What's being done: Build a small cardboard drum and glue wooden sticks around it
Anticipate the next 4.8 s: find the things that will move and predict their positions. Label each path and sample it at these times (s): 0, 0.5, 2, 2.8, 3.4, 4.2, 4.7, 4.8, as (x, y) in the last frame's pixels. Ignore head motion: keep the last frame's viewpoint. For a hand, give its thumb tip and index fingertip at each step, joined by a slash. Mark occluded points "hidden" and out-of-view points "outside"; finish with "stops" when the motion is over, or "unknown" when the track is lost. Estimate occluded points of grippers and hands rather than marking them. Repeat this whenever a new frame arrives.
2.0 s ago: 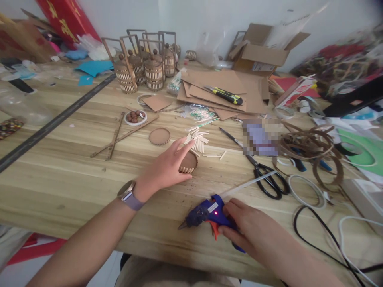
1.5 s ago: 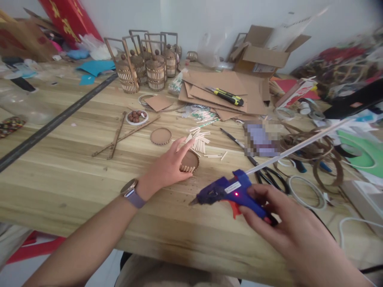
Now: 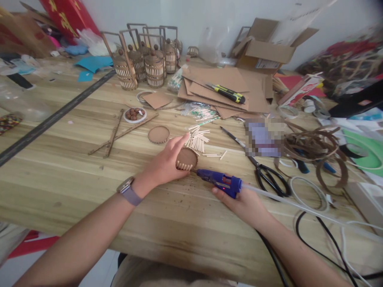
blue hot glue gun: (223, 181) (222, 181) (222, 181) (226, 182) (217, 196) stops
short pale wooden stick: (223, 155) (223, 155) (223, 155) (223, 155) (223, 155) (201, 167) (194, 169) (194, 169)
right hand: (213, 186)/(211, 184) (212, 186)/(210, 182) (212, 186)/(210, 181) (219, 187)/(224, 197) (228, 175)/(231, 182) (205, 170)/(202, 169) (195, 170)/(194, 171) (195, 170)/(194, 171)

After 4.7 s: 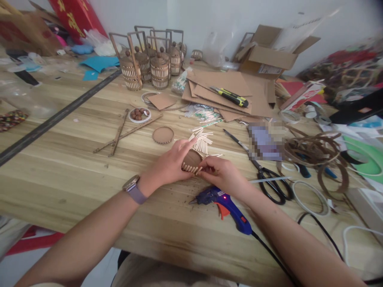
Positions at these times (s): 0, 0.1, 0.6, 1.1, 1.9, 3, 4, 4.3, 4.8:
blue hot glue gun: (221, 198) (221, 198) (221, 198) (221, 198) (220, 196) (234, 177) (226, 182) stops
right hand: (199, 171)/(198, 173) (199, 171)/(198, 173) (199, 170)/(196, 172) (198, 169)/(197, 171) (229, 213)/(233, 212) (222, 185)/(221, 184) (216, 185)/(217, 184) stops

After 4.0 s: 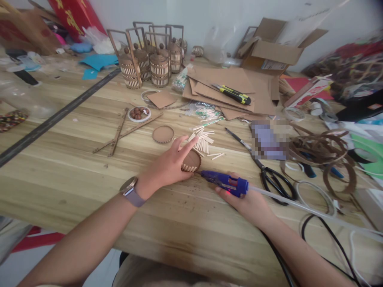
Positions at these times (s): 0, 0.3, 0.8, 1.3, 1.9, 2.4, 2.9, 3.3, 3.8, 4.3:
blue hot glue gun: (228, 183) (228, 182) (227, 182) (227, 182) (226, 182) (240, 178) (220, 194) stops
short pale wooden stick: (218, 156) (218, 156) (218, 156) (218, 156) (218, 156) (218, 156) (218, 156) (217, 157) (214, 158) (198, 169)
right hand: (217, 186)/(218, 185) (216, 186)/(216, 184) (215, 185)/(215, 184) (215, 185)/(216, 184) (215, 185)/(217, 186) (226, 182)/(227, 192) (223, 193)/(240, 208) (219, 157)/(217, 159) (216, 157)/(212, 156) (200, 169)/(199, 170)

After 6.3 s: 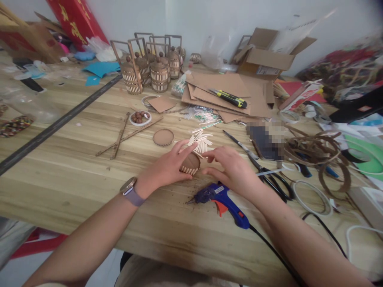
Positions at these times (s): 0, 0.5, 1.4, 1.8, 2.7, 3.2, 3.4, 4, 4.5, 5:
blue hot glue gun: (218, 194) (219, 193) (239, 156) (243, 168) (229, 182) (229, 182) (229, 182) (228, 182) (236, 171) (221, 191)
right hand: (201, 169)/(203, 162) (229, 213)/(231, 210) (240, 172)/(243, 164) (229, 177)/(229, 179) (220, 189)/(218, 185) (219, 189)/(218, 186) (219, 189)/(218, 187) (219, 189)/(217, 185) (226, 178)/(224, 186) (219, 193)/(232, 212)

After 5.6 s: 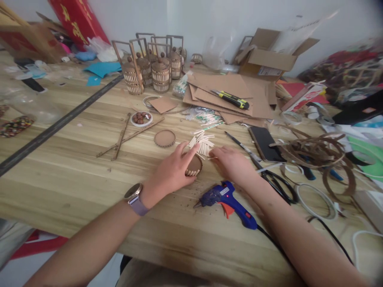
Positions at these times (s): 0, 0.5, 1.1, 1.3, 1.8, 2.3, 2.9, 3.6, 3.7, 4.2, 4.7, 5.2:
blue hot glue gun: (224, 195) (224, 195) (224, 195) (224, 195) (224, 195) (224, 195) (224, 195) (228, 193) (230, 186) (242, 170) (231, 182) (230, 182)
short pale wooden stick: (212, 158) (209, 166) (200, 172) (199, 172) (198, 171) (198, 172) hidden hidden hidden hidden hidden hidden
right hand: (215, 157)/(211, 158) (210, 165)/(208, 166) (202, 173)/(201, 175) (202, 173)/(200, 175) (202, 170)/(202, 175) (200, 169)/(201, 174) (217, 180)/(225, 187) (234, 207)/(240, 205) (235, 202)/(243, 200) (231, 178)/(232, 183) (221, 188)/(217, 186) (220, 187)/(215, 185)

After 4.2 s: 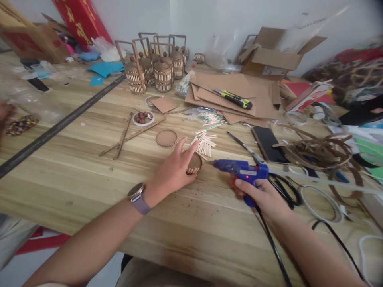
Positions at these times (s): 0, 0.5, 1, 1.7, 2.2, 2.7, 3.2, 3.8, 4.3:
blue hot glue gun: (245, 171) (233, 183) (232, 183) (232, 183) (231, 183) (231, 183) (231, 183) (232, 192) (224, 195)
right hand: (233, 179)/(234, 184) (223, 189)/(219, 187) (222, 188)/(217, 186) (221, 188)/(215, 184) (222, 188)/(215, 184) (222, 188)/(215, 184) (221, 188)/(216, 184) (232, 191)/(232, 211) (222, 161)/(221, 164)

